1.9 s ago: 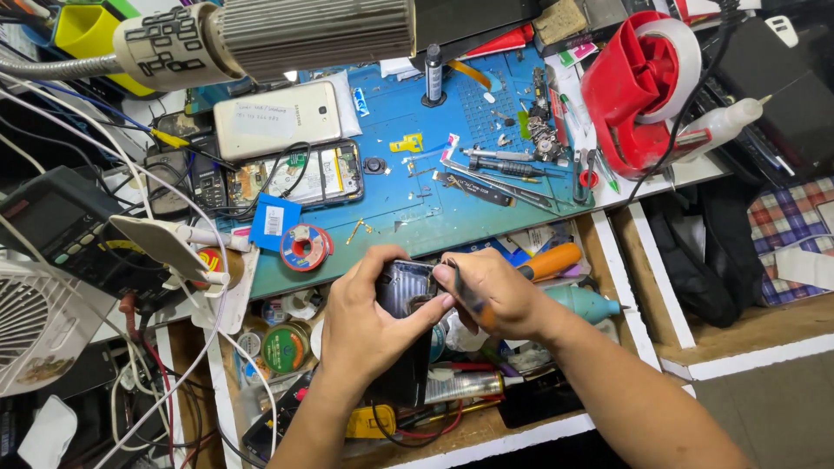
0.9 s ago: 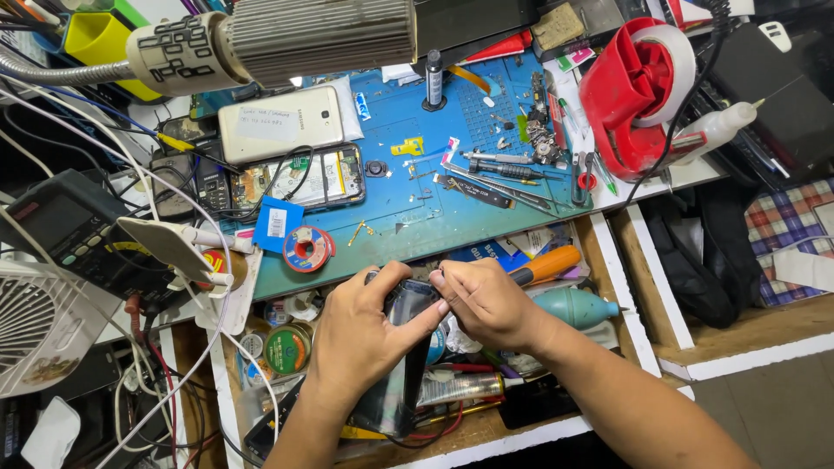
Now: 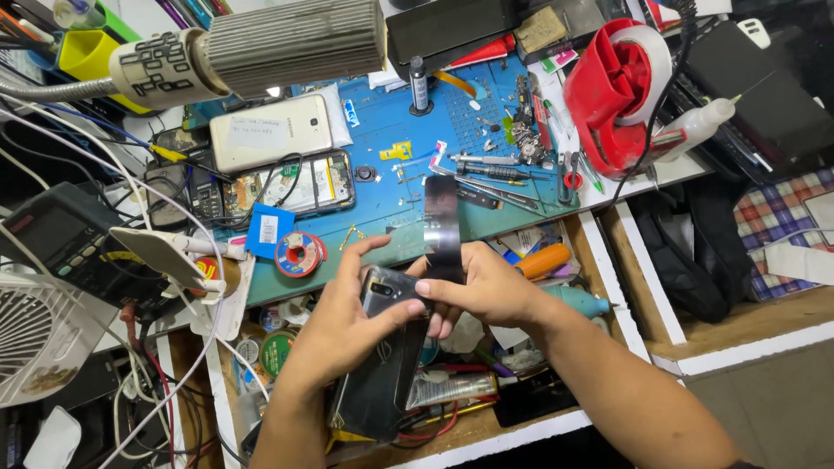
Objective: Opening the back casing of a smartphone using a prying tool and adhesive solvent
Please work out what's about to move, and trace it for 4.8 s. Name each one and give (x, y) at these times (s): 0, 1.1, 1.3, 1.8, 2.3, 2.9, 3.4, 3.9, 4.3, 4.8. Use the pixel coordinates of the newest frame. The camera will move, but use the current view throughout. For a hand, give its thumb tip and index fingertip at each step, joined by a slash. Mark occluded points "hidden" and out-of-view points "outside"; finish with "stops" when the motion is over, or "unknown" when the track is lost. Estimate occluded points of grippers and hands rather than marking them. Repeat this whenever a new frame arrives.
dark glossy smartphone: (383, 352) (337, 230) (337, 247) (340, 234) (346, 233) (345, 220) (345, 223) (351, 223) (344, 231) (349, 262)
thin black metal prying card: (443, 231) (506, 224) (476, 265) (482, 233) (504, 221) (512, 206) (503, 221) (502, 216) (507, 223) (512, 233)
left hand: (418, 305)/(391, 239) (341, 219)/(342, 177) (357, 227)/(335, 192) (360, 231)/(344, 180) (368, 230)/(365, 180) (371, 220)/(359, 169) (370, 224)/(360, 170) (380, 226)/(366, 173) (371, 222)/(349, 175) (395, 225)/(351, 206)
right hand: (416, 288)/(408, 290) (430, 240)/(434, 274) (432, 228)/(426, 276) (439, 231)/(423, 251) (442, 229)/(425, 229) (434, 225)/(446, 263) (435, 233)/(433, 255) (445, 219)/(432, 213) (441, 231)/(431, 261) (446, 215)/(439, 262)

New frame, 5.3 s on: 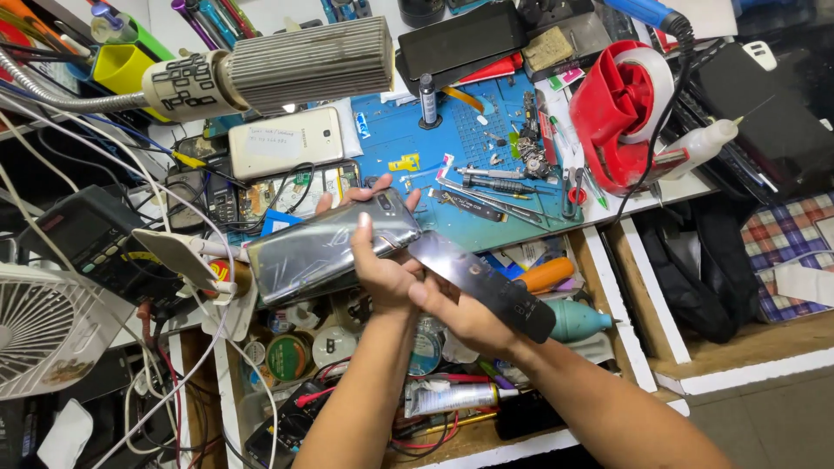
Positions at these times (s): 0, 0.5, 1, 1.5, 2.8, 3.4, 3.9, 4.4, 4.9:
dark glossy smartphone: (334, 248) (330, 254) (332, 252) (337, 251) (341, 244) (343, 250) (345, 243) (355, 243) (354, 231)
thin black metal prying card: (482, 285) (510, 278) (498, 243) (499, 239) (492, 252) (484, 265) (488, 259) (508, 227) (491, 243)
left hand: (365, 219)/(330, 194) (352, 224)/(352, 205) (369, 229)/(335, 197) (374, 230)/(348, 190) (366, 240)/(362, 188) (374, 244)/(355, 191) (374, 243)/(361, 191) (388, 249)/(372, 197) (381, 235)/(365, 179)
right hand: (413, 268)/(415, 293) (442, 258)/(421, 288) (431, 262)/(423, 271) (431, 260)/(425, 269) (430, 261)/(423, 297) (439, 247)/(427, 298) (440, 251)/(426, 304) (458, 221)/(435, 257) (447, 233)/(437, 266)

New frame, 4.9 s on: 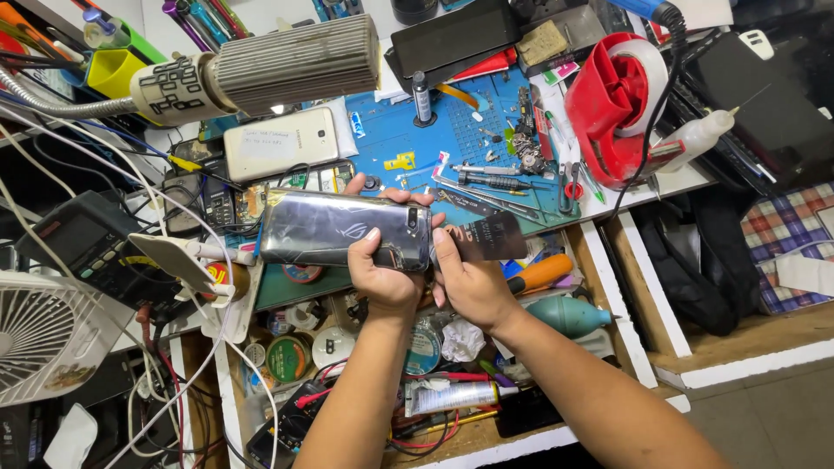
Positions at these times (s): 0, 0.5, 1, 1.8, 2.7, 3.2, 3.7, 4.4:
dark glossy smartphone: (347, 231) (338, 228) (337, 249) (338, 248) (344, 263) (335, 241) stops
thin black metal prying card: (485, 240) (525, 216) (506, 214) (503, 215) (500, 237) (480, 243) (474, 245) (460, 245)
white needle-tip solvent bottle: (689, 141) (689, 141) (689, 141) (689, 141) (689, 141) (689, 141) (685, 141) (534, 260)
left hand: (374, 235)/(357, 179) (369, 227)/(337, 173) (368, 230)/(358, 196) (373, 233)/(401, 208) (407, 234)/(343, 212) (374, 224)/(331, 193) (364, 221)/(337, 189) (368, 218)/(334, 190)
right hand: (441, 231)/(432, 264) (450, 220)/(450, 273) (428, 235)/(433, 293) (423, 243)/(434, 299) (444, 231)/(428, 272) (483, 301)/(475, 284) (672, 152)/(720, 117) (506, 276)/(529, 236)

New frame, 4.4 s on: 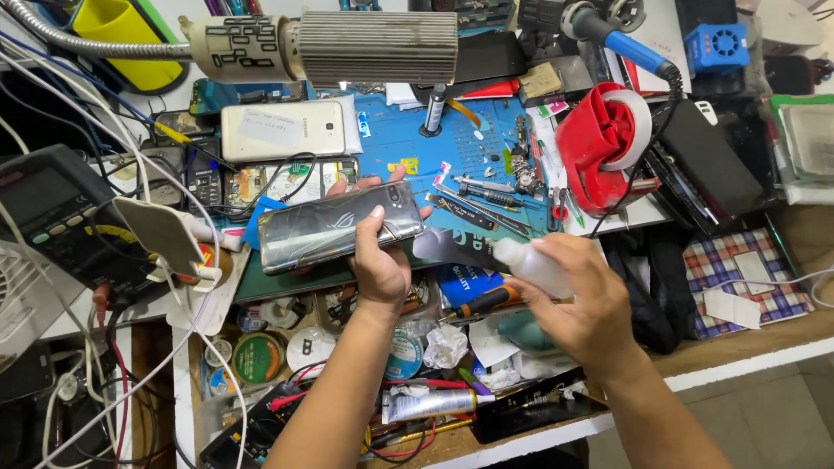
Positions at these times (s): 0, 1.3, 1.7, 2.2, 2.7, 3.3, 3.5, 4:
thin black metal prying card: (463, 248) (448, 252) (447, 251) (476, 256) (476, 256) (477, 259) (493, 247) (501, 244)
white needle-tip solvent bottle: (537, 266) (512, 263) (514, 264) (704, 220) (663, 193) stops
right hand: (509, 279)/(536, 242) (500, 274)/(497, 246) (503, 273)/(504, 243) (702, 210)/(741, 203) (657, 197)/(681, 182) (443, 257)/(411, 278) (447, 242)/(421, 266) (447, 244)/(421, 272)

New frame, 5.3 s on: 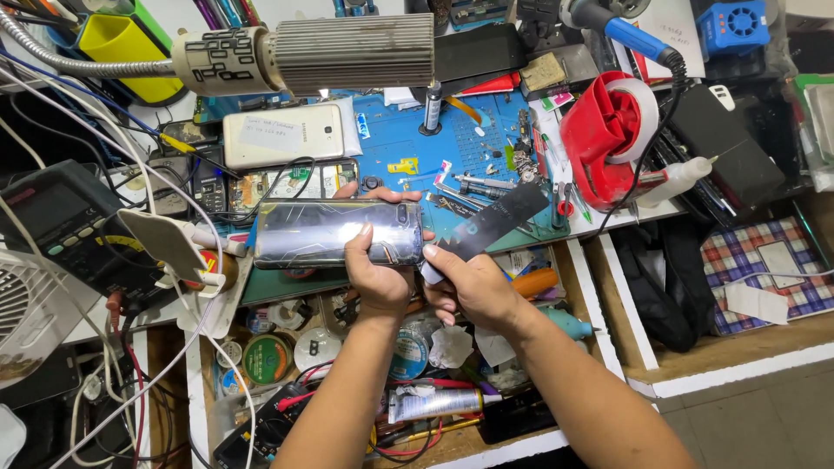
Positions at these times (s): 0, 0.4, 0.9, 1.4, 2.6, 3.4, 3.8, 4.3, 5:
dark glossy smartphone: (338, 233) (333, 239) (332, 235) (333, 234) (335, 253) (336, 238) (339, 237) (336, 238) (345, 247)
left hand: (363, 225)/(352, 182) (363, 231)/(334, 181) (360, 230)/(328, 182) (364, 230)/(331, 179) (385, 236)/(368, 202) (373, 241)/(358, 195) (378, 244)/(362, 195) (369, 236)/(351, 190) (396, 233)/(363, 196)
right hand: (428, 255)/(420, 274) (426, 247)/(409, 267) (425, 246)/(405, 268) (424, 241)/(404, 257) (434, 246)/(417, 288) (428, 233)/(414, 276) (430, 232)/(419, 274) (427, 252)/(411, 264) (443, 245)/(424, 293)

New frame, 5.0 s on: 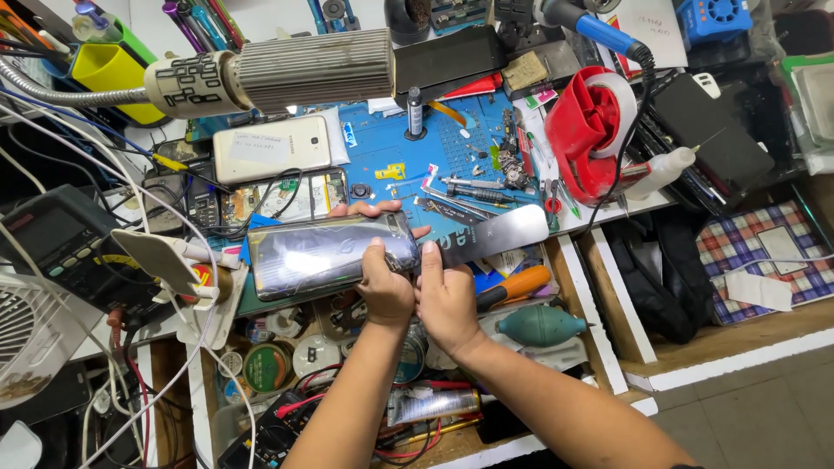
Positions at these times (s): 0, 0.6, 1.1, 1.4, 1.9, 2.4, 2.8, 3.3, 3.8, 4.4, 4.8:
dark glossy smartphone: (332, 254) (326, 255) (326, 242) (326, 242) (350, 254) (329, 249) stops
thin black metal prying card: (485, 236) (488, 250) (474, 226) (469, 231) (513, 205) (485, 223) (483, 221) (481, 223) (486, 229) (459, 235) (459, 232)
left hand: (382, 238)/(349, 204) (371, 234)/(339, 208) (355, 244)/(345, 200) (352, 245)/(346, 199) (390, 264)/(374, 214) (355, 250)/(338, 203) (357, 250)/(340, 198) (357, 246)/(346, 197) (357, 244)/(349, 200) stops
right hand: (432, 248)/(415, 296) (426, 254)/(410, 297) (422, 248)/(409, 289) (417, 254)/(413, 283) (451, 217)/(432, 239) (411, 268)/(408, 292) (415, 268)/(409, 302) (405, 255)/(406, 301) (412, 259)/(421, 312) (416, 252)/(399, 271) (416, 247)/(398, 288)

